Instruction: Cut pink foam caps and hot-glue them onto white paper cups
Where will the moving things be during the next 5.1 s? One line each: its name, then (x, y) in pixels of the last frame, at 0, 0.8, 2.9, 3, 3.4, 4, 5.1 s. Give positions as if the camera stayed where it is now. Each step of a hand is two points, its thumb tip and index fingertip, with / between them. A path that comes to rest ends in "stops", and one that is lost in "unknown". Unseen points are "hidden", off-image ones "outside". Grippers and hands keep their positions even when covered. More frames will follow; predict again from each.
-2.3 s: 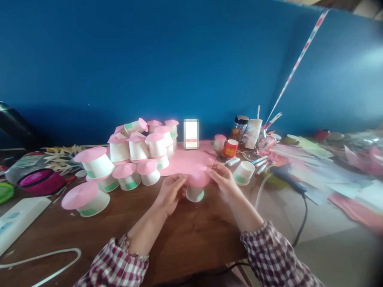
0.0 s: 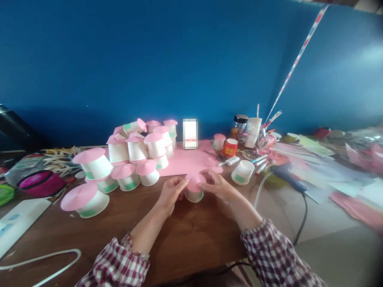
white paper cup with green print: (194, 195) (194, 195) hidden hidden (181, 168) (118, 187) (121, 164)
round pink foam cap: (194, 182) (194, 182) hidden hidden (182, 157) (115, 172) (117, 152)
left hand: (190, 178)/(184, 187) (189, 178)/(183, 188) (182, 179)/(183, 177) (183, 180)/(184, 179) (196, 197)/(197, 198) (201, 206)/(202, 199) unknown

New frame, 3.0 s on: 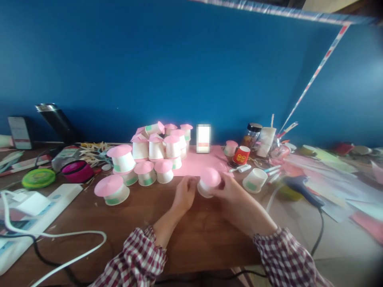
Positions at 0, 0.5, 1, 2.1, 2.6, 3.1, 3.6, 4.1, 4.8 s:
white paper cup with green print: hidden (197, 170) (143, 180) (143, 161) stops
round pink foam cap: hidden (199, 159) (142, 167) (141, 150) stops
left hand: (197, 181)/(197, 180) (209, 198)/(208, 200) (212, 208)/(213, 201) unknown

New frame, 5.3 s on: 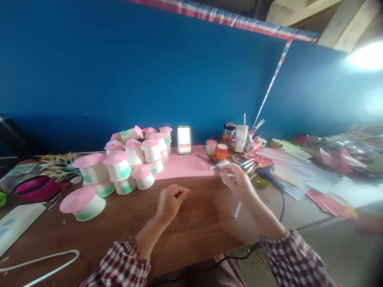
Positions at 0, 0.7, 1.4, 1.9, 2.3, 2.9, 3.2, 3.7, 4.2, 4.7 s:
white paper cup with green print: (229, 173) (226, 174) (219, 184) (234, 172) (243, 172) (222, 175) (203, 190) (190, 189) (189, 192) (188, 192)
white paper cup with green print: hidden hidden hidden (215, 185) (225, 177) (230, 171) stops
left hand: (188, 190)/(187, 194) (189, 191)/(191, 188) (209, 184)/(206, 182) (209, 183)/(207, 181) (222, 179)/(220, 178) (194, 179)/(195, 180) (203, 198)/(199, 180) (191, 195)/(185, 178) (190, 197)/(185, 181) (192, 199)/(184, 182)
right hand: (221, 174)/(221, 169) (230, 169)/(232, 163) (224, 179)/(224, 170) (241, 169)/(242, 161) (253, 167)/(252, 160) (229, 176)/(230, 163) (201, 192)/(202, 172) (225, 178)/(219, 177) (247, 177)/(244, 168) (268, 180)/(274, 173)

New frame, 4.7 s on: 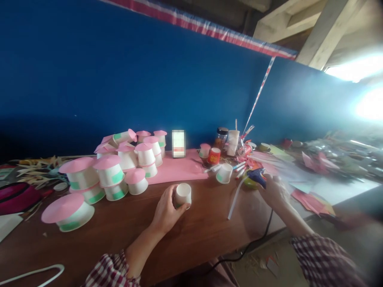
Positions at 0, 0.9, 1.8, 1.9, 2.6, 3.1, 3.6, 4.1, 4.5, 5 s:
blue hot glue gun: (258, 177) (270, 175) (215, 200) stops
left hand: (187, 203)/(178, 186) (186, 202)/(179, 188) (188, 205)/(185, 189) stops
right hand: (258, 182)/(263, 175) (262, 182)/(264, 182) (215, 212)/(214, 210) (215, 213)/(214, 211) (214, 213)/(219, 216) stops

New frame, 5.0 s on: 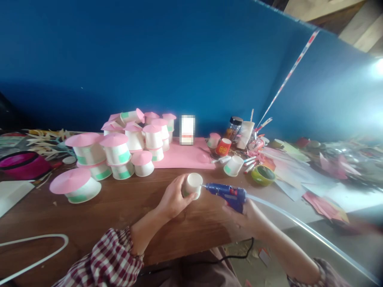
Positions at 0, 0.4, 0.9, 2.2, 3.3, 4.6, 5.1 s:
blue hot glue gun: (228, 194) (230, 193) (230, 191) (229, 192) (231, 192) (232, 190) (255, 184)
right hand: (223, 206)/(227, 207) (225, 204)/(228, 205) (225, 204)/(231, 208) (223, 206)/(232, 212) (224, 207)/(232, 213) (224, 204)/(230, 209) (247, 193)/(249, 187)

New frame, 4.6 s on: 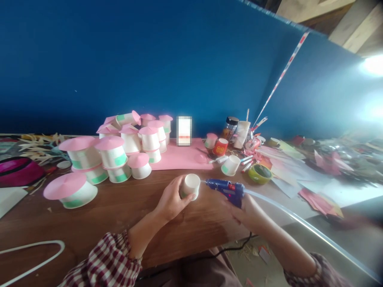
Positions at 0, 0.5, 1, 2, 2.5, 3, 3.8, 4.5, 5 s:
white paper cup with green print: (190, 187) (189, 186) (191, 186) (190, 186) (190, 184) (189, 183) (183, 175) (188, 178) (188, 178)
blue hot glue gun: (227, 190) (249, 183) (268, 169) (272, 174) stops
round pink foam cap: hidden hidden hidden hidden hidden (202, 155) (201, 162) (202, 203) (200, 211)
left hand: (193, 194)/(189, 178) (192, 193)/(189, 177) (193, 192)/(188, 177) (192, 192)/(189, 177) (191, 191)/(187, 176) (190, 191)/(187, 174) (185, 181)/(179, 168) (188, 184)/(190, 198) (198, 201)/(196, 211)
right hand: (221, 204)/(228, 208) (243, 192)/(246, 186) (270, 181)/(273, 170) (232, 159)/(235, 149) (213, 151)/(212, 150) (200, 161)/(195, 150) (201, 170)/(195, 152) (212, 207)/(196, 193) (212, 212)/(195, 212)

